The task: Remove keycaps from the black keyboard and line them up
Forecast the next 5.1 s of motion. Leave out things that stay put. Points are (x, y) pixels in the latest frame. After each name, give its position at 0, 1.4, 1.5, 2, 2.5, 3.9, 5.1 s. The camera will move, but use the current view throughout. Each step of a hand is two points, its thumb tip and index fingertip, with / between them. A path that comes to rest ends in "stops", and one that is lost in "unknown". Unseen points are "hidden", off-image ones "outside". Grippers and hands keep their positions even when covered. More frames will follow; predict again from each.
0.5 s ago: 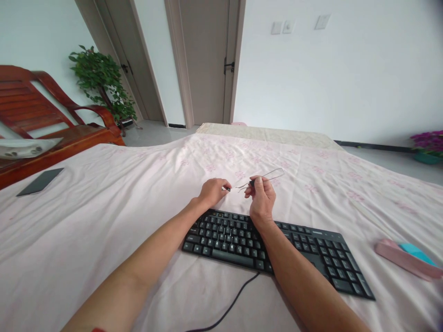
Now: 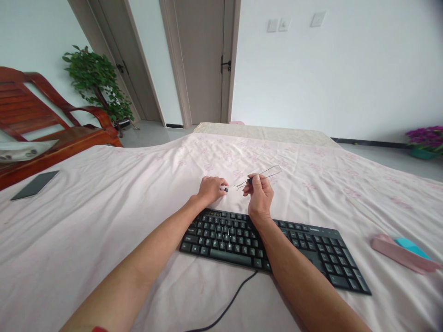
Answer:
wire keycap puller with black handle: (251, 181) (256, 197) (256, 197) (256, 197) (256, 197) (233, 196) (226, 203)
pink cleaning cloth: (404, 255) (404, 255) (404, 255) (404, 255) (366, 227) (300, 194) (300, 194)
turquoise cleaning brush: (413, 248) (423, 249) (424, 249) hidden hidden hidden hidden
left hand: (224, 192)/(227, 187) (206, 204)/(208, 202) (200, 201)/(201, 200) (191, 205)/(194, 204) (194, 205)/(198, 203) (203, 202)/(208, 201) (202, 203)/(208, 202)
right hand: (258, 175)/(250, 177) (377, 225)/(371, 216) (397, 241)/(404, 235) unknown

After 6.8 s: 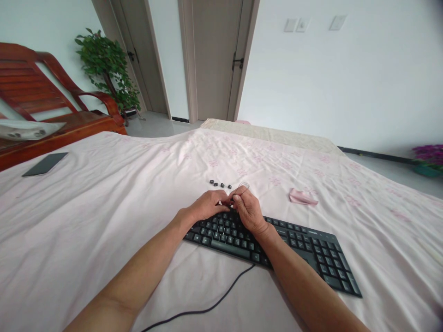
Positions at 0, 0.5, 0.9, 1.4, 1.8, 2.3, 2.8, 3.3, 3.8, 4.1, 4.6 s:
wire keycap puller with black handle: (237, 196) (240, 193) (250, 190) (264, 186) (264, 187) (259, 189) (247, 195) (242, 197) (244, 198) (240, 204) (236, 203)
black keycap: hidden (229, 202) (226, 197) (240, 185) (235, 187) stops
left hand: (231, 209)/(232, 209) (230, 209)/(236, 204) (230, 207)/(234, 198) (239, 188)/(243, 183) (233, 189)/(237, 185) (232, 190)/(235, 185) (229, 207)/(233, 206) (230, 208)/(235, 208) (231, 210)/(234, 209) stops
right hand: (236, 196)/(230, 201) (242, 191)/(235, 197) (257, 186)/(248, 188) (274, 183)/(262, 183) (273, 183)/(261, 183) (257, 187)/(253, 186) (243, 197)/(241, 199) (238, 200)/(235, 204) (239, 200)/(237, 205) (236, 207)/(232, 210) (235, 204)/(231, 210)

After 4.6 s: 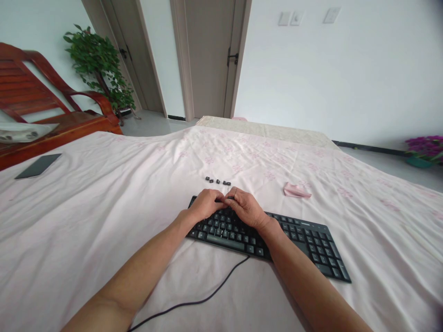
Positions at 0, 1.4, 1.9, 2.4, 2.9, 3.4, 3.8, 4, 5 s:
wire keycap puller with black handle: (230, 197) (235, 196) (239, 194) (244, 191) (256, 185) (263, 182) (259, 184) (253, 186) (238, 196)
black keycap: hidden hidden hidden (233, 200) (229, 191) (236, 181) (234, 183) stops
left hand: (227, 204)/(226, 205) (232, 206)/(233, 208) (233, 206)/(234, 203) (235, 205)/(238, 203) (233, 199)/(237, 190) (236, 186)/(239, 185) (234, 186)/(236, 184) (233, 188)/(234, 187) (233, 205)/(235, 205)
right hand: (229, 199)/(225, 205) (235, 197)/(232, 204) (238, 192)/(233, 197) (241, 189)/(236, 195) (263, 180)/(254, 181) (263, 178)/(257, 178) (256, 181)/(250, 183) (248, 185)/(245, 189) (235, 198)/(233, 203)

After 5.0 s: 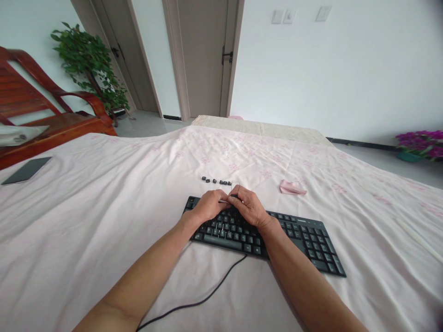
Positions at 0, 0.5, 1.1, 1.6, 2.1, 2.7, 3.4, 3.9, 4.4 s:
wire keycap puller with black handle: (234, 196) (237, 195) (241, 192) (245, 191) (261, 181) (279, 175) (326, 207) stops
pink cleaning cloth: (292, 188) (292, 188) (292, 188) (292, 188) (292, 188) (292, 188) (287, 190) (194, 256) (254, 219)
black keycap: hidden hidden hidden (234, 198) (234, 188) (239, 187) stops
left hand: (230, 204)/(232, 204) (235, 206)/(236, 207) (236, 203)/(238, 204) (232, 203)/(237, 198) (236, 192)/(239, 190) (238, 186)/(241, 181) (196, 192)/(200, 192) stops
right hand: (231, 197)/(229, 202) (235, 196)/(232, 201) (239, 192)/(236, 197) (240, 191)/(235, 193) (258, 180)/(252, 178) (271, 172)/(275, 165) (285, 189)/(287, 190) (203, 251)/(196, 251) (271, 226)/(252, 212)

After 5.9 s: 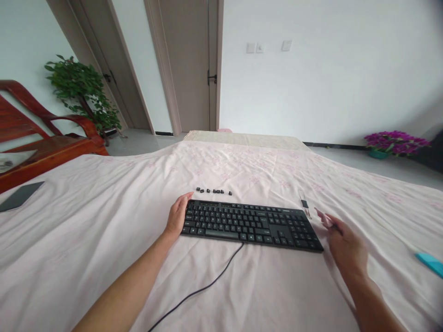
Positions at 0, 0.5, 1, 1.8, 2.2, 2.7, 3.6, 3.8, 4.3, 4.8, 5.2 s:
wire keycap puller with black handle: (305, 204) (305, 204) (303, 180) (240, 189) (237, 192) (236, 194) (239, 195) (240, 195) (241, 194) (244, 192) (255, 188)
left hand: (186, 198)/(193, 195) (187, 198)/(186, 199) (187, 199)/(188, 197) (235, 203)/(235, 204) (228, 199)/(232, 197) (233, 203)/(234, 204) (238, 202)/(238, 205) (236, 206)/(238, 204) (236, 205)/(238, 202) (235, 208)/(238, 197) (233, 199)/(234, 195)

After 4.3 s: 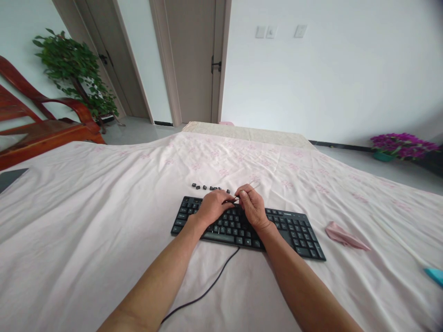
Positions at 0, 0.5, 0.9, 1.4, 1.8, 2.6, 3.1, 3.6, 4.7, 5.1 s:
wire keycap puller with black handle: (241, 195) (244, 193) (257, 189) (262, 189) (255, 189) (243, 197) (235, 197) (243, 196) (249, 192) (267, 187)
black keycap: (233, 201) (232, 200) (229, 195) (236, 189) (234, 192) (234, 192) (234, 192) (234, 192) hidden hidden
left hand: (234, 206)/(236, 202) (232, 208)/(236, 197) (231, 199)/(233, 194) (235, 194)/(237, 191) (232, 192)/(234, 188) (235, 205)/(237, 203) (235, 206)/(233, 208) (236, 207)/(235, 206) (238, 207)/(242, 200) (238, 202)/(241, 197)
right hand: (242, 192)/(237, 196) (245, 189)/(240, 193) (264, 183)/(257, 186) (266, 182)/(259, 185) (257, 185)/(250, 189) (239, 195)/(237, 201) (235, 198)/(231, 203) (236, 198)/(235, 199) (243, 192)/(242, 195) (261, 185)/(258, 187)

